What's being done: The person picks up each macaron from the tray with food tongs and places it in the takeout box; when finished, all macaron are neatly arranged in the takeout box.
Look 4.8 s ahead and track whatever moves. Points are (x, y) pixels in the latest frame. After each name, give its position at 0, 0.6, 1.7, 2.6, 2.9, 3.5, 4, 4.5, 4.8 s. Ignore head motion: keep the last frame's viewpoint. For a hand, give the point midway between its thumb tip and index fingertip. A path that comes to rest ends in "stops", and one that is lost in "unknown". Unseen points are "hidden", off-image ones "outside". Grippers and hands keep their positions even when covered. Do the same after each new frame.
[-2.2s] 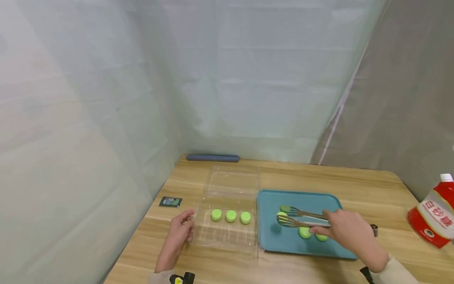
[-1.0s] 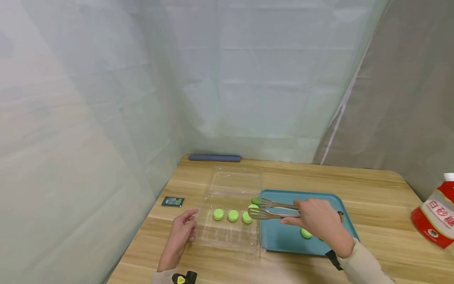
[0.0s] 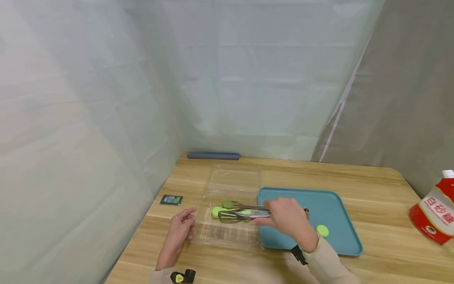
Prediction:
metal food tongs: (264, 212) (255, 216) (248, 224) (247, 224) (250, 222) (272, 217) (291, 218) (304, 223) (313, 226)
green macaron: (225, 213) (218, 218) (216, 228) stops
right hand: (254, 222) (246, 226) (240, 234) (240, 233) (242, 232) (260, 227) (276, 227) (291, 231) (300, 235)

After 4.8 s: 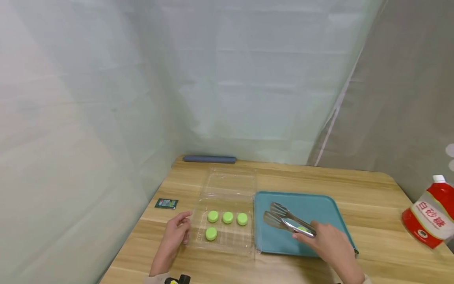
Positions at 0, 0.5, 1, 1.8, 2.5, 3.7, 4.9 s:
metal food tongs: (308, 230) (325, 238) (337, 246) (340, 247) (341, 246) (332, 234) (297, 219)
green macaron: (301, 233) (301, 233) (301, 233) (301, 233) (302, 233) (289, 223) (253, 213)
right hand: (296, 238) (312, 245) (324, 253) (327, 253) (327, 253) (319, 244) (284, 231)

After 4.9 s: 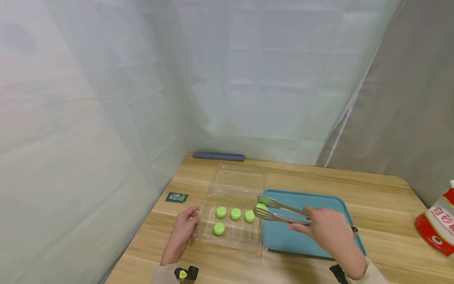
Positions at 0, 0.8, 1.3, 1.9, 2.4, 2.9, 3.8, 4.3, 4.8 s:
metal food tongs: (304, 218) (278, 219) (272, 224) (273, 226) (268, 227) (273, 229) (292, 229) (306, 235) (319, 241)
green macaron: (261, 210) (238, 216) (237, 225) (241, 229) (236, 230) stops
right hand: (292, 229) (269, 231) (264, 234) (263, 238) (259, 238) (262, 240) (279, 237) (293, 243) (306, 245)

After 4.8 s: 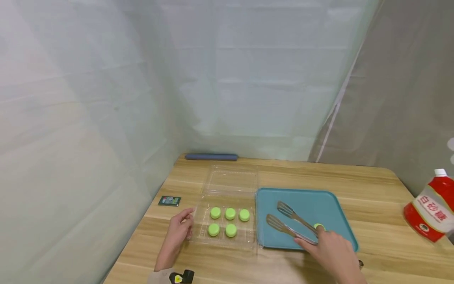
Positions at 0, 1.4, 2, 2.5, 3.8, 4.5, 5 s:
metal food tongs: (313, 236) (351, 250) (358, 253) (357, 253) (326, 242) (302, 232) (284, 222)
green macaron: (319, 230) (319, 230) (319, 229) (315, 228) (278, 220) (256, 220) (244, 222)
right hand: (300, 241) (340, 256) (345, 264) (342, 262) (313, 249) (290, 242) (274, 234)

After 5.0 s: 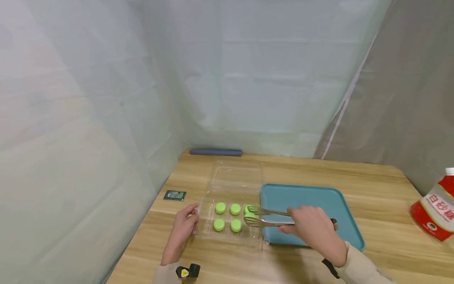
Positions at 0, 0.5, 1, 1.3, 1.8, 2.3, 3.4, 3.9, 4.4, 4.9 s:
metal food tongs: (290, 219) (284, 216) (280, 215) (279, 216) (284, 212) (302, 206) (320, 197) (339, 193) (356, 195) (371, 203)
right hand: (281, 230) (275, 226) (270, 227) (268, 227) (273, 224) (291, 217) (311, 199) (331, 192) (349, 194) (361, 205)

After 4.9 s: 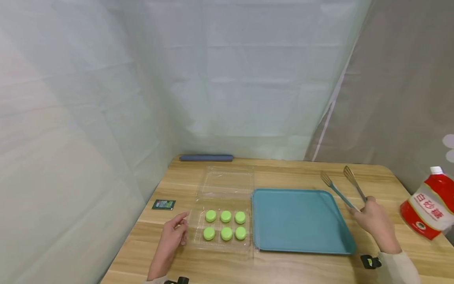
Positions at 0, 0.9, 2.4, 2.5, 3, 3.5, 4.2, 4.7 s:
metal food tongs: (360, 204) (381, 223) (375, 228) stops
right hand: (351, 207) (371, 226) (366, 237) (365, 237) (366, 238) (368, 212) (300, 174) (260, 176)

